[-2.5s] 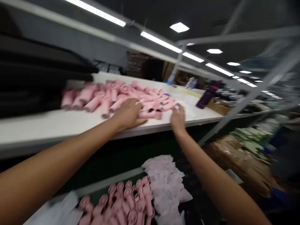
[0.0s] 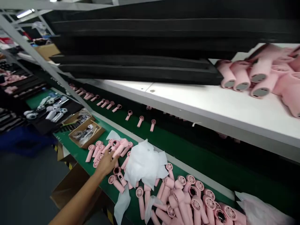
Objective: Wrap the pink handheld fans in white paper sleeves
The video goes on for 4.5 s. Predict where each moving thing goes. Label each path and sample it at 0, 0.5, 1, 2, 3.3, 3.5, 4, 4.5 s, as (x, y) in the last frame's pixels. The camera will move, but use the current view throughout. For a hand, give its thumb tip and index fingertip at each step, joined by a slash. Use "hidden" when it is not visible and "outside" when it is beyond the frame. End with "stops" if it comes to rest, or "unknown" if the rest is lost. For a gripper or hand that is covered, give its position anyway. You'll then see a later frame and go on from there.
pink handheld fan: (120, 149) (108, 140) (129, 144) outside outside outside outside outside
white paper sleeve: hidden hidden hidden (154, 174) (192, 217) (194, 220) (190, 223) (190, 221)
left hand: (120, 154)/(119, 154) (107, 142)/(104, 144) (126, 153)/(126, 151) (157, 180)/(153, 177) (186, 211)/(185, 209) (186, 206)/(183, 202) (192, 216)/(191, 218) (192, 223)/(192, 221)

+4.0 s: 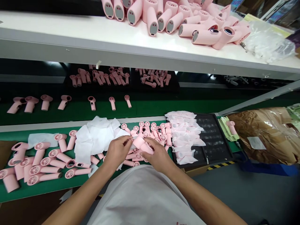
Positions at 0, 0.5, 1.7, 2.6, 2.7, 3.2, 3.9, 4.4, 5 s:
pink handheld fan: (143, 146) (140, 148) (147, 147) (143, 142) (141, 142) (136, 142) (145, 133) (145, 137) (198, 162)
white paper sleeve: (133, 144) (133, 143) (139, 125) (133, 131) (135, 131) (122, 130) (141, 131) (144, 136) (197, 162)
left hand: (132, 139)/(134, 141) (133, 143)/(135, 143) (135, 139)/(134, 133) (139, 149)/(139, 143) (133, 140)/(123, 128) (141, 133)/(132, 128) (146, 135)/(146, 131) (150, 133)/(146, 129) (199, 168)/(191, 171)
right hand: (143, 153)/(142, 139) (139, 155)/(138, 139) (148, 143)/(145, 140) (144, 147)/(142, 140) (145, 145)/(143, 144) (143, 151)/(148, 139) (149, 145)/(155, 144) (155, 153)/(156, 154) (205, 155)/(200, 154)

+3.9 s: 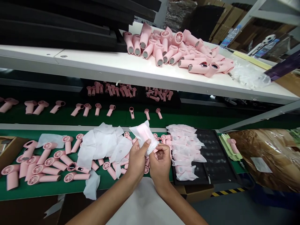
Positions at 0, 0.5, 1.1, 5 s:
pink handheld fan: (148, 139) (147, 143) (196, 175) hidden
white paper sleeve: (144, 136) (146, 142) (195, 176) hidden
left hand: (149, 139)/(148, 137) (152, 139)/(149, 136) (197, 181)/(190, 184) (225, 85)/(219, 85)
right hand: (151, 150)/(156, 150) (155, 159)/(156, 159) (204, 169)/(199, 168) (253, 72)/(249, 81)

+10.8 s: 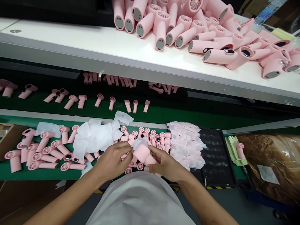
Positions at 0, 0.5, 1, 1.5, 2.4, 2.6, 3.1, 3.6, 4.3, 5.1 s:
pink handheld fan: (145, 156) (147, 153) (149, 158) (150, 153) (154, 146) (151, 145) (150, 139) (149, 138) (150, 145) (149, 139)
white paper sleeve: (137, 146) (136, 155) (139, 148) (135, 132) (144, 128) (143, 129) (143, 119) (148, 130) (148, 139) (148, 141)
left hand: (131, 151)/(130, 160) (138, 148)/(139, 148) (142, 148)/(145, 148) (143, 152)/(148, 150) (143, 149)/(143, 138) (143, 132)/(148, 131) (154, 137)/(149, 129) (153, 127)/(148, 123) (151, 132)/(149, 131) (139, 139)/(139, 134)
right hand: (145, 171)/(141, 147) (145, 164)/(145, 160) (144, 162)/(151, 167) (146, 156)/(145, 142) (150, 148)/(155, 137) (147, 151)/(152, 136) (150, 152)/(150, 150) (152, 153)/(156, 141) (151, 157)/(159, 143) (154, 154)/(160, 153)

